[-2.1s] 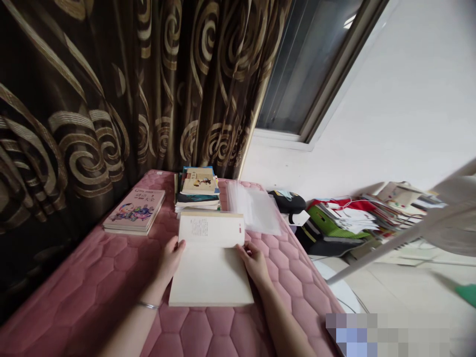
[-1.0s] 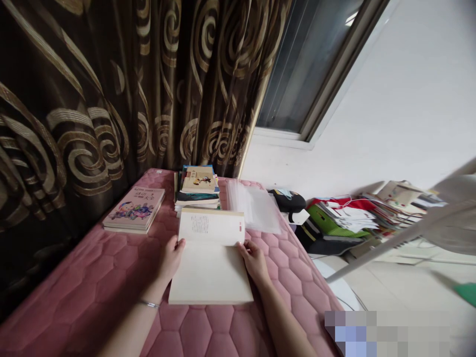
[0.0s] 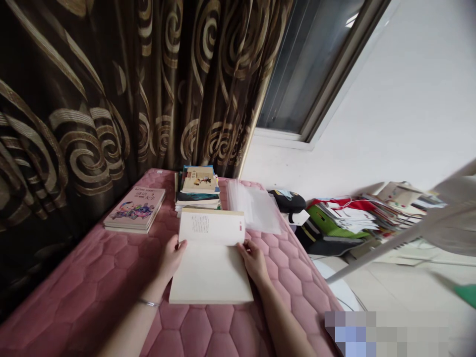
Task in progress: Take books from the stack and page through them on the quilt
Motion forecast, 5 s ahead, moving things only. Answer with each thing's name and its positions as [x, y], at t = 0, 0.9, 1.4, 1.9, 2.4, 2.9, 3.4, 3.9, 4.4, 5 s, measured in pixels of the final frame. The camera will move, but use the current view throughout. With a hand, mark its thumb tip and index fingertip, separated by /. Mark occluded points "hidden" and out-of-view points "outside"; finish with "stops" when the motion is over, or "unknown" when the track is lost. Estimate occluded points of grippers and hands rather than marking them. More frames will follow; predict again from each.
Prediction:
cream-covered paperback book: [211, 258] [211, 255] [208, 284] [207, 294] [206, 288] stops
left hand: [187, 241]/[185, 244] [214, 306]/[221, 282] [214, 333]/[220, 310] [175, 248]/[170, 246] [178, 248]/[175, 239] [177, 251]/[177, 244] [204, 247]/[204, 234] [195, 246]/[200, 233] [190, 242]/[182, 231] [202, 246]/[201, 233]
right hand: [238, 242]/[238, 247] [238, 242]/[237, 246] [235, 253]/[244, 263] [236, 257]/[237, 244] [236, 253]/[230, 245] [210, 269]/[209, 253] [212, 268]/[210, 253] [193, 245]/[196, 232] [216, 241]/[222, 231] [218, 243]/[223, 231]

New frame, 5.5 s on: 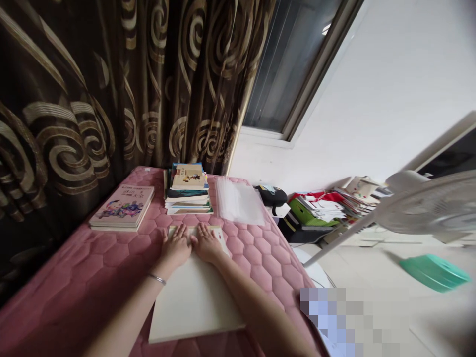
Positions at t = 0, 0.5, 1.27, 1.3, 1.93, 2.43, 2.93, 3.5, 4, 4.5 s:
left hand: [188, 241]/[190, 229] [200, 239]/[202, 228] [184, 240]/[185, 227] [184, 240]/[185, 227] [175, 259]/[173, 251] [176, 260]/[174, 256] [176, 261]/[174, 258] [175, 260]/[173, 256] [175, 259]/[173, 255] [211, 261]/[209, 251]
right hand: [192, 236]/[197, 226] [208, 236]/[212, 226] [194, 238]/[200, 228] [197, 237]/[204, 227] [183, 241]/[190, 233] [170, 226]/[180, 227] [167, 232]/[178, 230] [168, 239]/[176, 235] unknown

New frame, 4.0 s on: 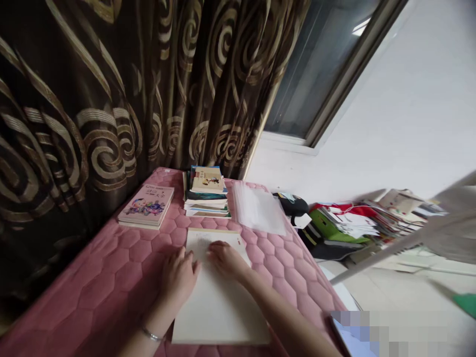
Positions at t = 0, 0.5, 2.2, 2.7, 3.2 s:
left hand: [195, 260]/[192, 255] [231, 266]/[227, 256] [245, 268]/[240, 257] stops

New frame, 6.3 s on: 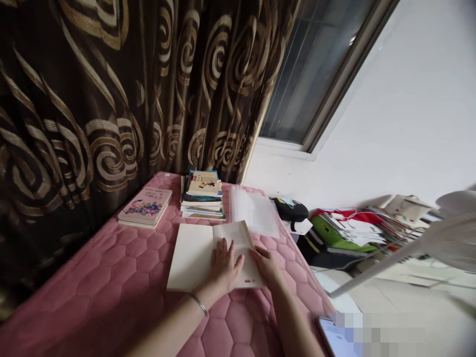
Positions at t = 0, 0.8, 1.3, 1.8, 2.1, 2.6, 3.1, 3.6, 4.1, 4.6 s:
cream-covered paperback book: [213, 258] [196, 257] [191, 257] [196, 257] [205, 254] stops
right hand: [249, 249]/[245, 250] [206, 244]/[204, 230] [184, 260]/[188, 243] [207, 255]/[212, 239] [220, 252]/[220, 241] [209, 258]/[207, 244] [208, 239]/[210, 227] [191, 227]/[189, 218] [212, 262]/[211, 244] [215, 263]/[211, 246]

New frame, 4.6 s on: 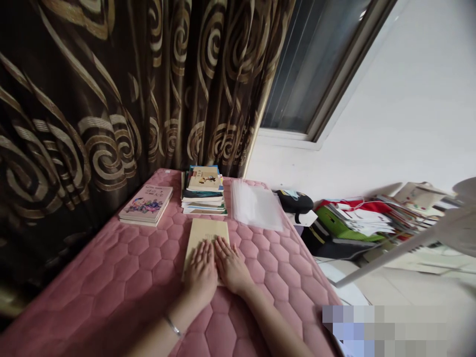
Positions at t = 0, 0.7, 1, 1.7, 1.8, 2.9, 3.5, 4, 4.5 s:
cream-covered paperback book: [208, 248] [208, 248] [208, 248] [208, 248] [208, 248] [196, 240] [205, 257] [209, 253] [212, 241]
left hand: [211, 262]/[214, 245] [197, 263]/[195, 246] [197, 264]/[193, 247] [195, 263]/[193, 248] [194, 261]/[193, 248] [200, 257]/[206, 239] [217, 284]/[226, 264] [185, 240]/[187, 242] [193, 231]/[192, 226]
right hand: [218, 260]/[213, 242] [211, 236]/[210, 223] [197, 253]/[189, 238] [204, 254]/[203, 238] [210, 258]/[209, 241] [219, 240]/[205, 233] [218, 251]/[221, 255] [222, 245]/[223, 250] [228, 233]/[224, 237]

